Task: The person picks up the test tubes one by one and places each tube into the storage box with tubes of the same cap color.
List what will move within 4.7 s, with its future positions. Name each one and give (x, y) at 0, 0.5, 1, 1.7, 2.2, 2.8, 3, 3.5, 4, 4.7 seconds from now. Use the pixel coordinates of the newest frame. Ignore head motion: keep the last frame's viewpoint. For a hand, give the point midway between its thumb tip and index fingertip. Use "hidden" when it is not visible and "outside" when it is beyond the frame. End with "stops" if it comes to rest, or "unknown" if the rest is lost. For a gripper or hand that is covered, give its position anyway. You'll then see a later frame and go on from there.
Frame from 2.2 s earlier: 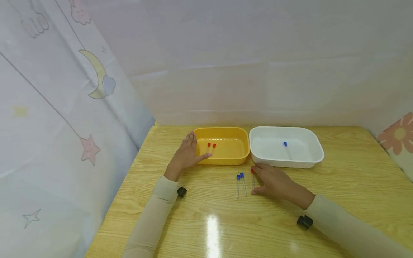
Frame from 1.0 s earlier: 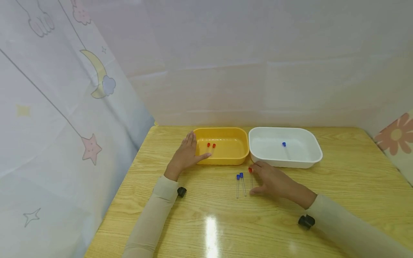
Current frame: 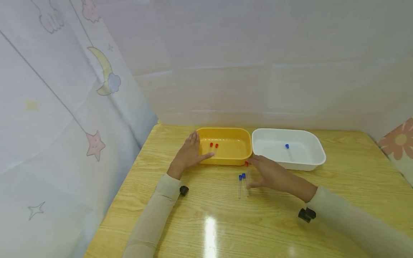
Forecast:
red-capped test tube: (247, 174) (245, 170) (242, 165) (240, 161) (236, 157) (233, 154) (232, 153) (230, 151) (229, 150) (227, 148)
right hand: (249, 173) (249, 169) (244, 166) (242, 160) (240, 157) (236, 154) (235, 153) (233, 151) (232, 150) (230, 149)

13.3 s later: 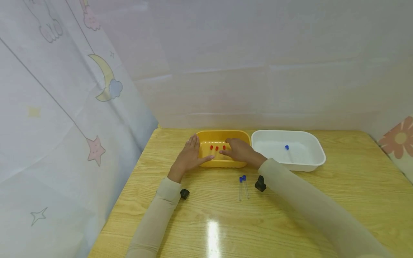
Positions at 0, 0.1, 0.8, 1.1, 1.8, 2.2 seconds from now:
right hand: (227, 147) (227, 147) (230, 147) (231, 147) (237, 148) (240, 149)

